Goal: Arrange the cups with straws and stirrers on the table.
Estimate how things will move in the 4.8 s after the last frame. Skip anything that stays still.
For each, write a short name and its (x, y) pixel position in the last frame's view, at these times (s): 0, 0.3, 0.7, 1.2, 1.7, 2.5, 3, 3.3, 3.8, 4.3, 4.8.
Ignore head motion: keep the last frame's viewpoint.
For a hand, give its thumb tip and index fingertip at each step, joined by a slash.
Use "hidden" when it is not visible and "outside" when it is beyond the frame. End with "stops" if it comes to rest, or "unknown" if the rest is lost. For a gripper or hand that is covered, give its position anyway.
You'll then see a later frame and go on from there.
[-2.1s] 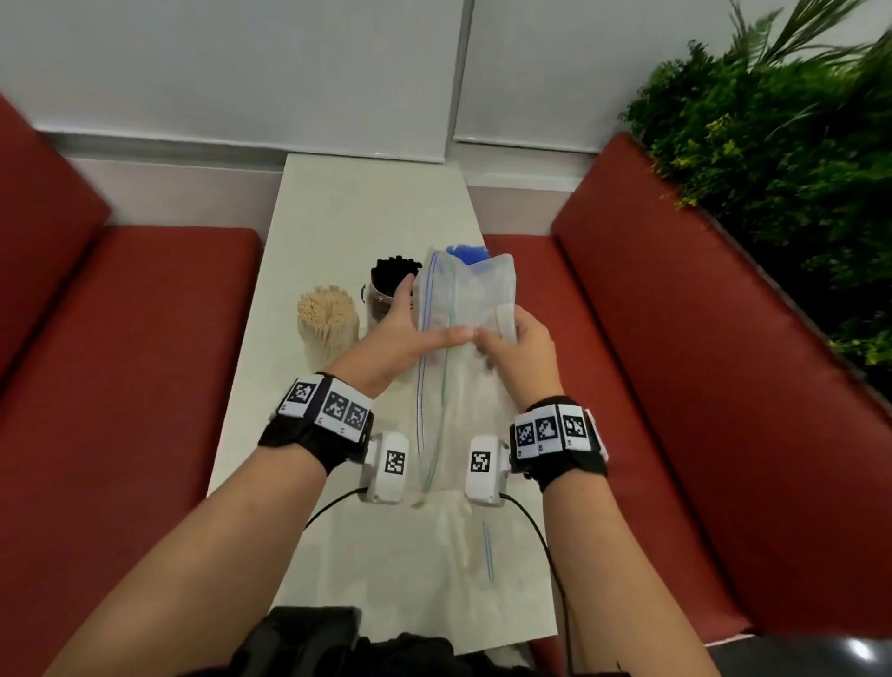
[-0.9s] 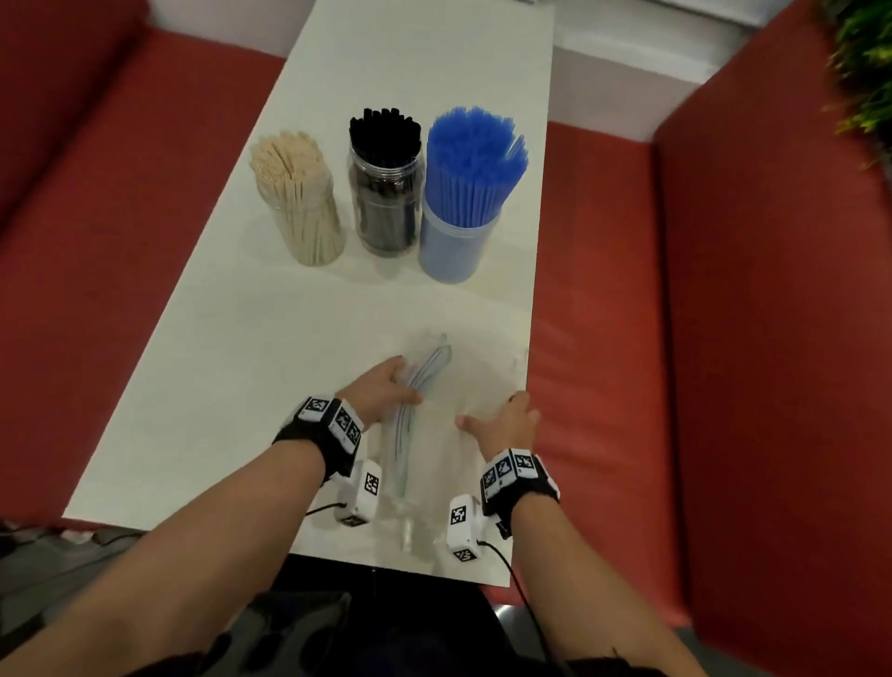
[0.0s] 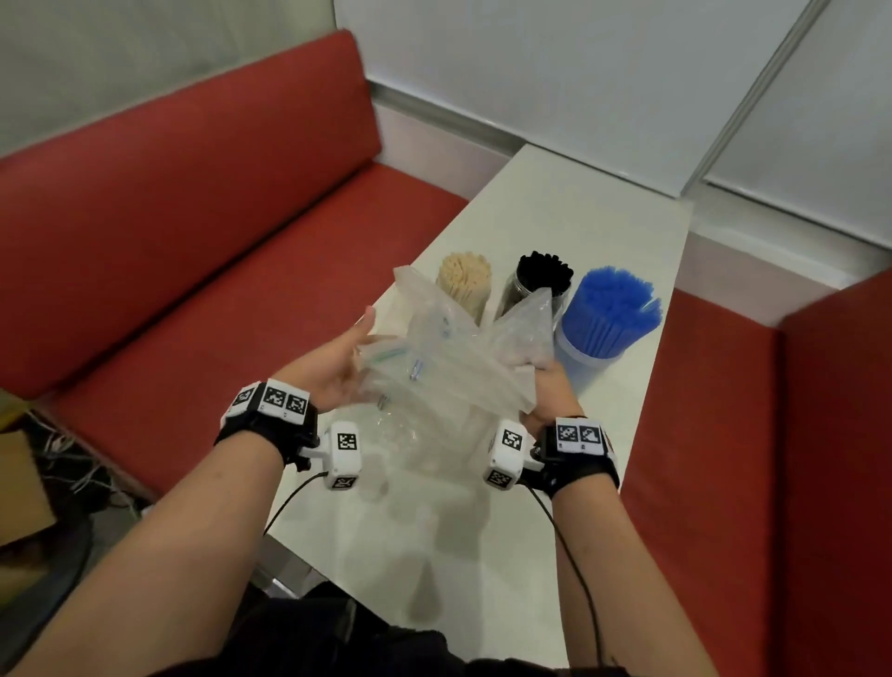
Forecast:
clear plastic zip bags: (453, 370) (394, 360) (353, 335) (281, 307) (212, 335) (250, 414) (286, 447) (282, 443) hidden hidden hidden
left hand: (383, 315)/(413, 347) (371, 302)/(391, 322) (354, 351)/(347, 311) (273, 277)/(304, 309) (219, 338)/(217, 319) (243, 421)/(243, 412) (275, 457)/(278, 444) (282, 451)/(282, 449) (236, 321)/(245, 325) (431, 242)/(448, 241) (548, 366)/(561, 336)
right hand: (497, 377)/(491, 363) (435, 365)/(416, 331) (383, 361)/(369, 344) (299, 336)/(285, 313) (232, 360)/(217, 350) (252, 405)/(262, 391) (297, 443)/(305, 435) (292, 441)/(298, 441) (243, 323)/(248, 328) (439, 251)/(446, 229) (570, 368)/(605, 348)

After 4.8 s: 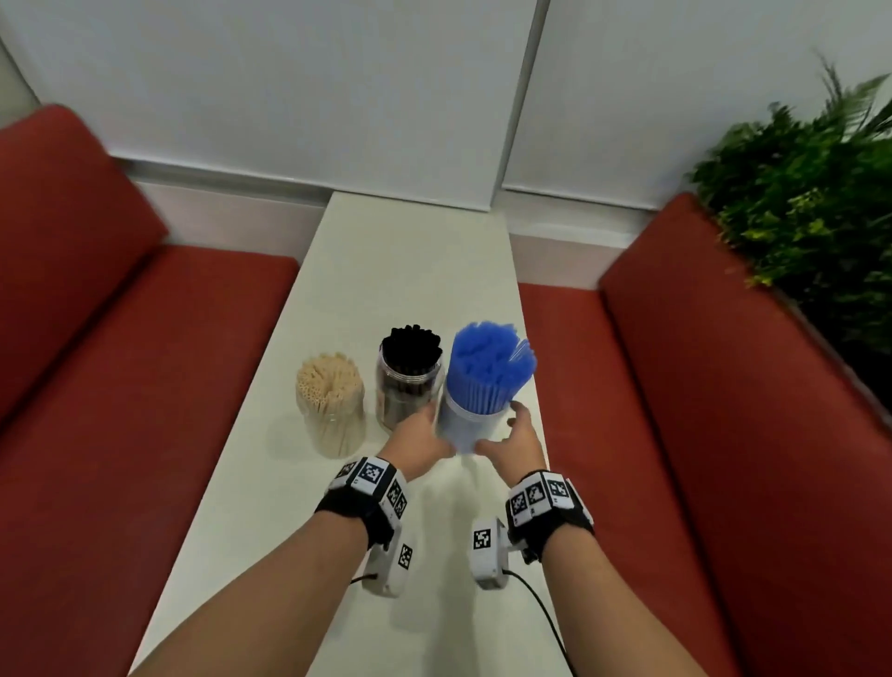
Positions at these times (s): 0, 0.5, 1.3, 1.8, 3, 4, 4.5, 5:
cup of blue straws: (481, 387) (496, 363) (495, 326) (500, 325) (489, 324) (499, 328) stops
jar of black straws: (408, 377) (408, 377) (408, 377) (408, 377) (408, 377) (408, 377) (396, 360) (420, 339)
left hand: (454, 449)/(454, 409) (495, 408)/(474, 359) (510, 337)/(468, 313) (517, 349)/(466, 315) (507, 345)/(461, 313) (481, 423)/(477, 433) (430, 411)/(382, 366) (430, 354)/(401, 320)
right hand: (477, 441)/(499, 404) (479, 388)/(503, 349) (472, 329)/(538, 285) (487, 333)/(561, 293) (482, 293)/(490, 272) (476, 346)/(469, 325) (380, 355)/(398, 294) (401, 310)/(407, 306)

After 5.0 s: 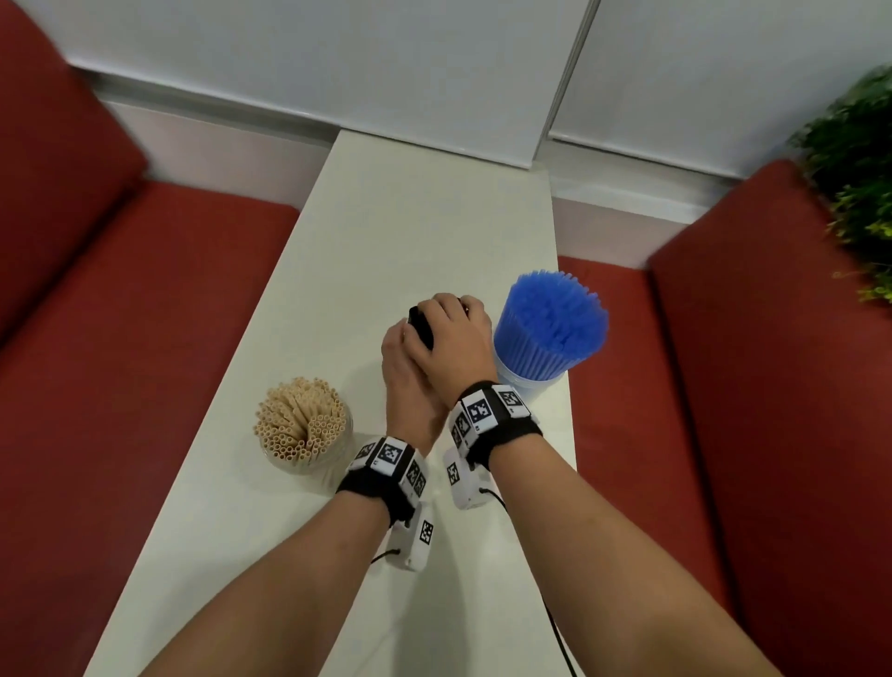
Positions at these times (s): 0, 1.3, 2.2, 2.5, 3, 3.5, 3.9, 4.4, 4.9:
clear cup of tan stirrers: (308, 430) (308, 430) (308, 430) (308, 430) (308, 430) (293, 416) (319, 360) (332, 338) (338, 339)
left hand: (444, 374)/(408, 327) (444, 330)/(415, 305) (431, 375)/(411, 331) (424, 455)/(439, 425) (266, 515)/(261, 483) (318, 479)/(281, 383) (343, 402)/(317, 338) (348, 366)/(330, 326) (351, 382)/(325, 316)
right hand: (408, 323)/(417, 315) (434, 324)/(458, 288) (474, 397)/(475, 370) (445, 455)/(431, 422) (311, 519)/(363, 438) (248, 432)/(286, 344) (285, 344)/(293, 326) (284, 324)/(352, 275) (289, 332)/(362, 261)

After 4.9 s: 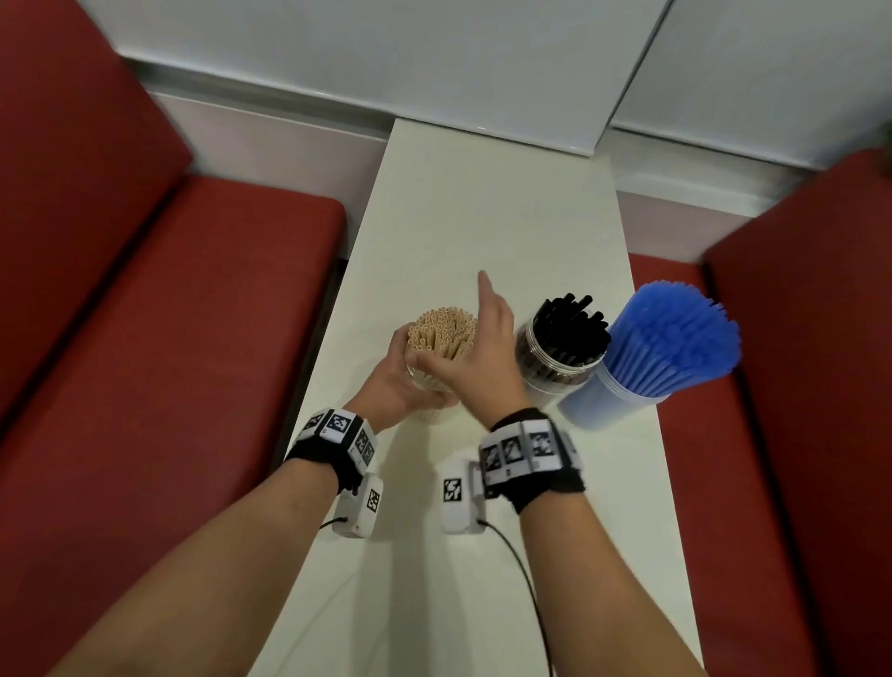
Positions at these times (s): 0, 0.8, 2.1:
clear cup of tan stirrers: (440, 352) (433, 350) (470, 351)
left hand: (457, 398)/(418, 326) (438, 387)/(423, 327) (460, 399)/(436, 349)
right hand: (411, 351)/(481, 273) (403, 350)/(465, 285) (484, 398)/(492, 389)

